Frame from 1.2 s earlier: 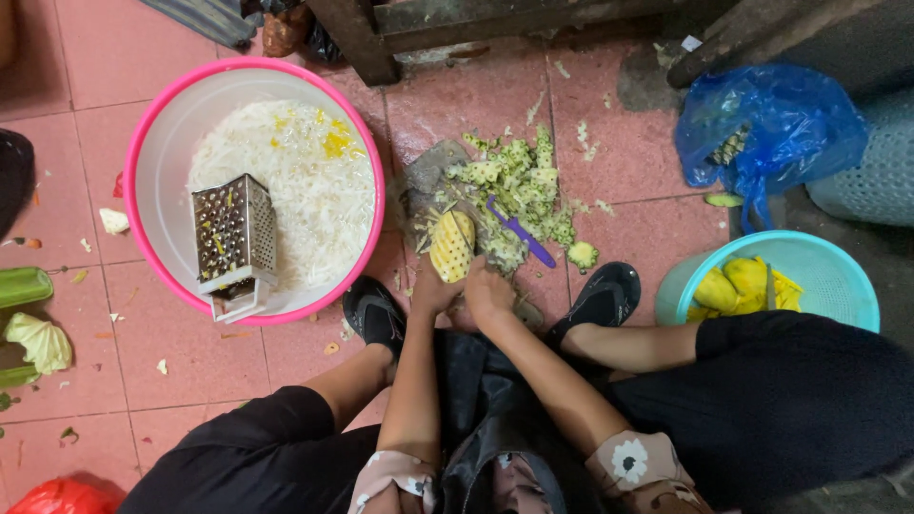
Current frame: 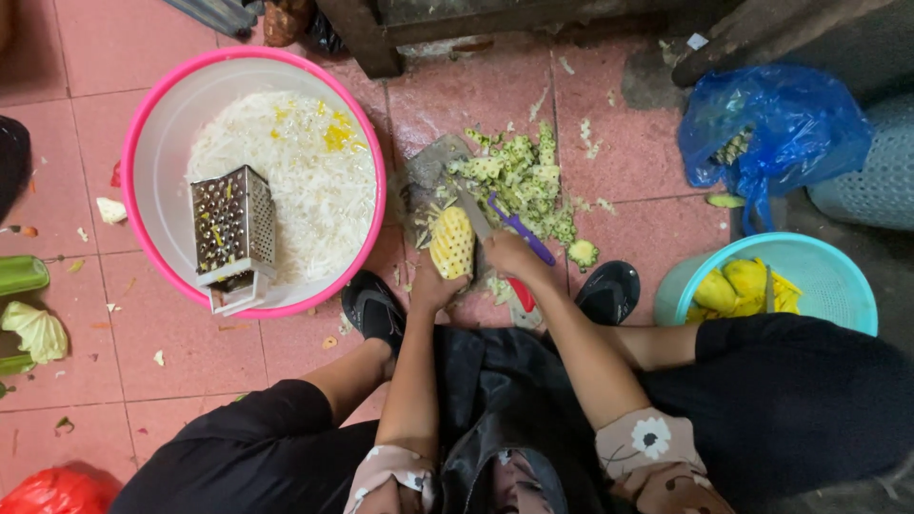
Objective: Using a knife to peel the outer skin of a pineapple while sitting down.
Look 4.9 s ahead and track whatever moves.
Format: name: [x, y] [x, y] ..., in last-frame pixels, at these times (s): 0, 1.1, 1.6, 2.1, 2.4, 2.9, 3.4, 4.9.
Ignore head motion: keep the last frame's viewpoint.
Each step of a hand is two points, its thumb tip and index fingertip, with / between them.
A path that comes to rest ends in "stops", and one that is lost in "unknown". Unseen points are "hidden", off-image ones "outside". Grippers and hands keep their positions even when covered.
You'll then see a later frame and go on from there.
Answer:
peeled yellow pineapple: [453, 244] [451, 240] [453, 252] [471, 246] [468, 245] [468, 235] stops
red-handled knife: [491, 243] [480, 232] [465, 229] [519, 250] [506, 265] [487, 254] [471, 244] [475, 240]
left hand: [469, 271]/[437, 248] [471, 274]/[437, 246] [479, 274]/[446, 244] [463, 226]/[459, 219] [437, 236]/[407, 207] [480, 283]/[442, 234] [480, 265]/[439, 235] [482, 272]/[443, 238]
right hand: [487, 239]/[490, 252] [475, 223]/[479, 230] [454, 209]/[463, 224] [517, 245]/[519, 253] [507, 271]/[518, 264] [497, 273]/[500, 270] [483, 266]/[487, 265] [483, 260]/[482, 256]

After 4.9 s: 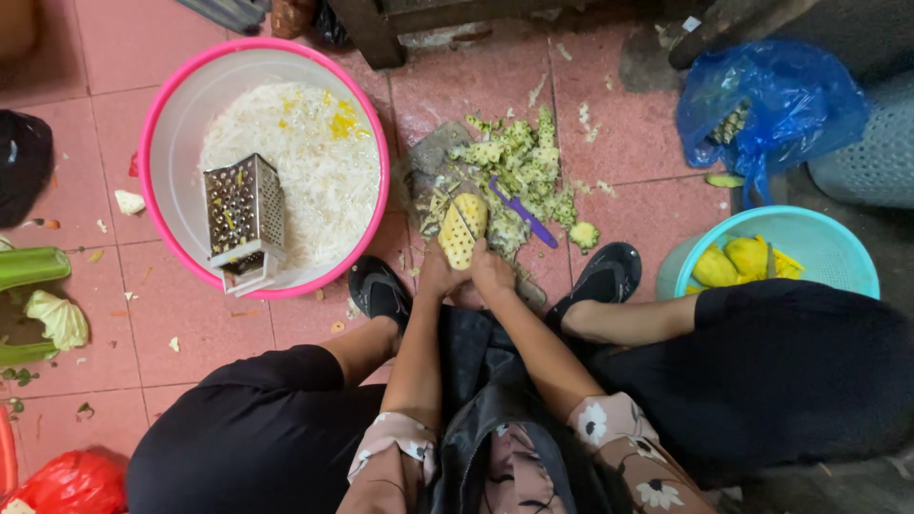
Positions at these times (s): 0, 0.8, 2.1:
right hand: [482, 255]/[480, 252] [476, 250]/[476, 250] [476, 232]/[480, 244]

